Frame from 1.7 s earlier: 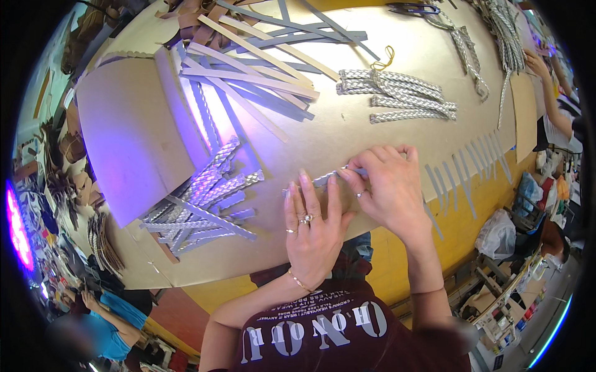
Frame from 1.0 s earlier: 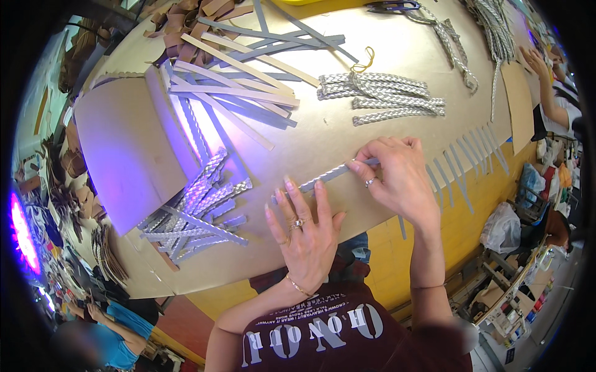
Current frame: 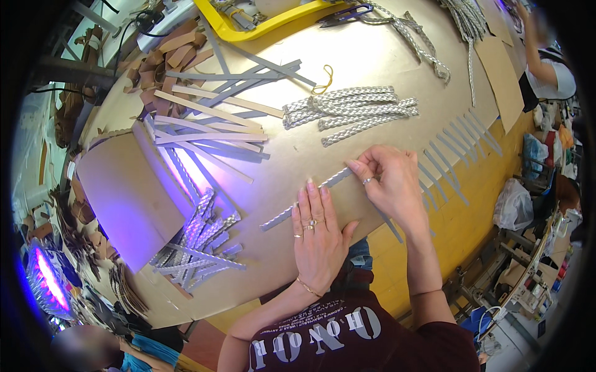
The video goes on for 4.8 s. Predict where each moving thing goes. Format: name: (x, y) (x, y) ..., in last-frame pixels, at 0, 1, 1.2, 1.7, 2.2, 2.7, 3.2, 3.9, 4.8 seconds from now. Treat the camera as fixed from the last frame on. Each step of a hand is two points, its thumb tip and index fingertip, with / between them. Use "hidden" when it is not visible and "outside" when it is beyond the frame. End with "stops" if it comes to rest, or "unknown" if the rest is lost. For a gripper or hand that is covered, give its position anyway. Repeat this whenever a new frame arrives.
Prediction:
silver braided strip: (317, 189) (315, 184) (313, 183) (263, 243) (186, 285) stops
silver braided strip: (361, 127) (361, 127) (361, 127) (357, 129) (322, 172) (322, 179) (320, 194) stops
grey flat strip: (388, 223) (388, 223) (388, 223) (388, 223) (388, 223) (380, 207) (336, 263) (312, 255) (302, 209)
left hand: (353, 220)/(320, 188) (343, 220)/(306, 188) (324, 221)/(283, 194) (235, 275)/(231, 268) (307, 258)/(292, 231) (334, 226)/(313, 189) (321, 267)/(318, 240) (296, 244)/(300, 236) (308, 236)/(280, 210)
right hand: (351, 164)/(364, 169) (346, 163)/(363, 145) (346, 161)/(361, 145) (355, 141)/(361, 130) (317, 183)/(322, 171) (385, 214)/(396, 213) (355, 257)/(363, 249) (305, 252)/(313, 234) (292, 204)/(301, 202)

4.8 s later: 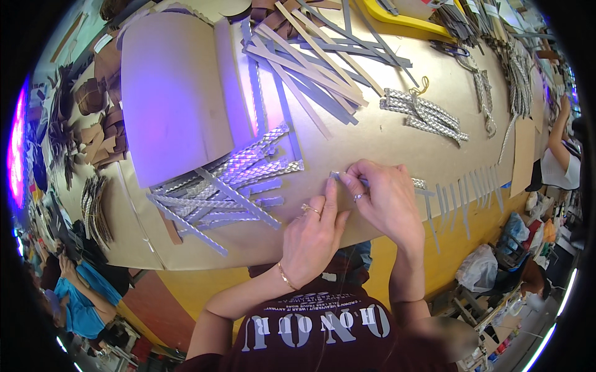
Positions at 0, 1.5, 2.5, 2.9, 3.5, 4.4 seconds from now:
silver braided strip: (377, 179) (369, 176) (358, 176) (350, 174) (347, 175) (344, 180)
grey flat strip: (365, 184) (368, 180) (355, 178) (351, 178) (346, 179) (343, 182)
left hand: (343, 215)/(331, 179) (362, 218)/(350, 175) (351, 216)/(339, 173) (353, 220)/(337, 175) (359, 218)/(348, 177) (360, 219)/(364, 182)
right hand: (346, 177)/(352, 179) (380, 176)/(390, 183) (365, 171)/(374, 178) (375, 178)/(386, 189) (384, 178)/(392, 189) (394, 191)/(399, 197)

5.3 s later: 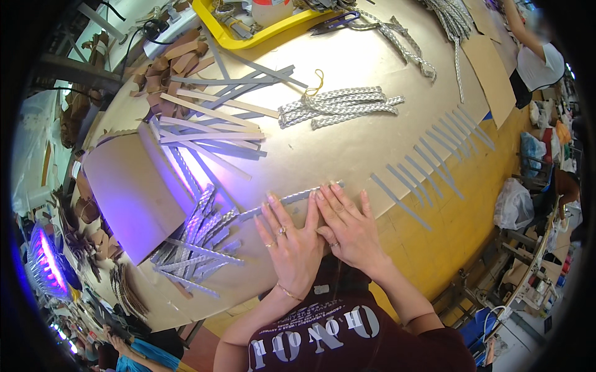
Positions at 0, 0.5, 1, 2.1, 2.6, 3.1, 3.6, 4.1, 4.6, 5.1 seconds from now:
silver braided strip: (291, 196) (299, 195) (185, 242) hidden hidden hidden hidden hidden hidden hidden
grey flat strip: (291, 200) (299, 196) (186, 243) hidden hidden hidden hidden hidden hidden hidden
silver braided strip: (354, 115) (354, 115) (349, 111) (326, 195) (323, 196) (323, 196) (323, 198) (323, 199) (320, 198) (317, 199)
grey flat strip: (400, 202) (400, 202) (400, 202) (388, 196) (370, 248) (292, 256) (285, 219) (286, 211) (298, 206) (303, 203)
left hand: (313, 224)/(308, 194) (294, 203)/(292, 193) (184, 265)/(170, 257) (331, 237)/(313, 199) (341, 253)/(330, 223) (303, 236)/(311, 228) (295, 232)/(276, 206) (294, 231)/(275, 203) (284, 237)/(275, 203) (278, 236)/(275, 204)
right hand: (317, 228)/(318, 195) (365, 157)/(372, 139) (344, 93)/(348, 88) (394, 200)/(402, 200) (390, 238)/(396, 239) (317, 241)/(324, 219) (298, 203)/(307, 202) (294, 202)/(303, 201) (320, 202)/(332, 204) (322, 202)/(334, 204)

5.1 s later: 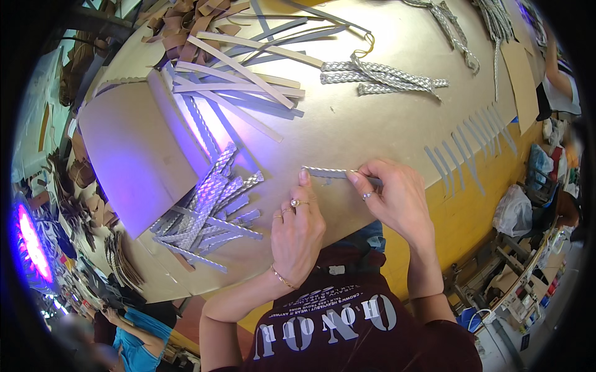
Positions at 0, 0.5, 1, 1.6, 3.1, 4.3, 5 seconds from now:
silver braided strip: (346, 172) (345, 172) (347, 169) (351, 170) (350, 172) (350, 171) (367, 168)
grey flat strip: (346, 176) (345, 175) (345, 175) (352, 174) (351, 175) (351, 175) (368, 171)
left hand: (298, 208)/(300, 172) (344, 208)/(325, 168) (344, 208)/(326, 169) (342, 209)/(340, 169) (378, 212)/(370, 167) (378, 209)/(380, 169) (360, 181)/(360, 165)
right hand: (353, 176)/(364, 179) (351, 175)/(364, 178) (353, 176)/(365, 178) (370, 173)/(381, 176) (394, 174)/(402, 179) (402, 168)/(407, 177) (415, 158)/(422, 157)

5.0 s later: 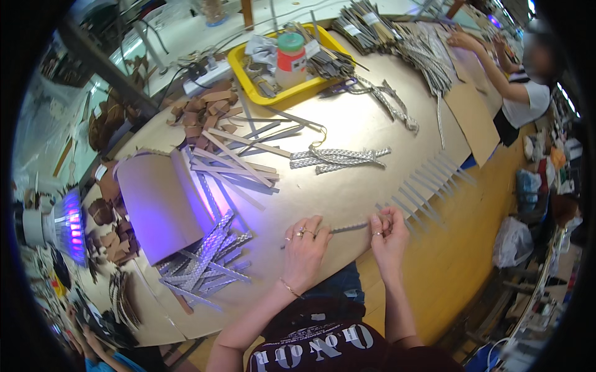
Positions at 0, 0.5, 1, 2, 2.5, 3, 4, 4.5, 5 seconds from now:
silver braided strip: (335, 230) (204, 250) hidden hidden hidden hidden hidden hidden hidden
grey flat strip: (335, 232) (205, 252) hidden hidden hidden hidden hidden hidden hidden
silver braided strip: (346, 166) (346, 164) (332, 215) (319, 230) (319, 230) (319, 230) (316, 232) (313, 231) (311, 228)
grey flat strip: (382, 209) (382, 209) (382, 209) (382, 209) (389, 220) (308, 259) (293, 232) (292, 230) (298, 228)
left hand: (329, 240)/(328, 227) (196, 269)/(184, 258) (337, 281)/(334, 252) (326, 262)/(314, 227) (335, 281)/(333, 267) (299, 261)/(303, 256) (298, 252)/(282, 229) (291, 258)/(283, 227) (284, 257)/(280, 226)
right hand: (374, 216)/(380, 214) (344, 154)/(346, 149) (356, 218)/(355, 209) (399, 221)/(407, 221) (395, 228)/(403, 235) (338, 253)/(352, 245) (294, 226)/(304, 231) (292, 227)/(302, 231) (315, 231)/(324, 234)

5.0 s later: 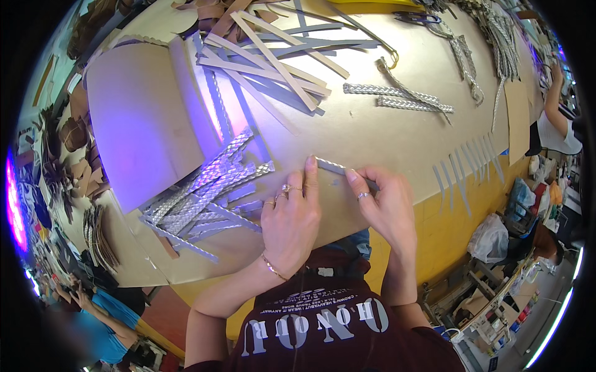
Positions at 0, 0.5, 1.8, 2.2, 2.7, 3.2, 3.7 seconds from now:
silver braided strip: (345, 169) (342, 168) (351, 176) (350, 174) (343, 179) stops
grey flat strip: (345, 173) (351, 174) (383, 175) (385, 178) (378, 185) stops
left hand: (302, 198)/(307, 158) (306, 194)/(308, 157) (333, 209)/(344, 172) (344, 211)/(358, 173) (343, 221)/(332, 178) (344, 221)/(336, 179) (349, 224)/(344, 180)
right hand: (350, 174)/(356, 180) (347, 170)/(354, 180) (372, 187)/(376, 198) (369, 186)/(376, 195) (365, 187)/(372, 190) (377, 187)/(380, 191) (375, 190)/(379, 195)

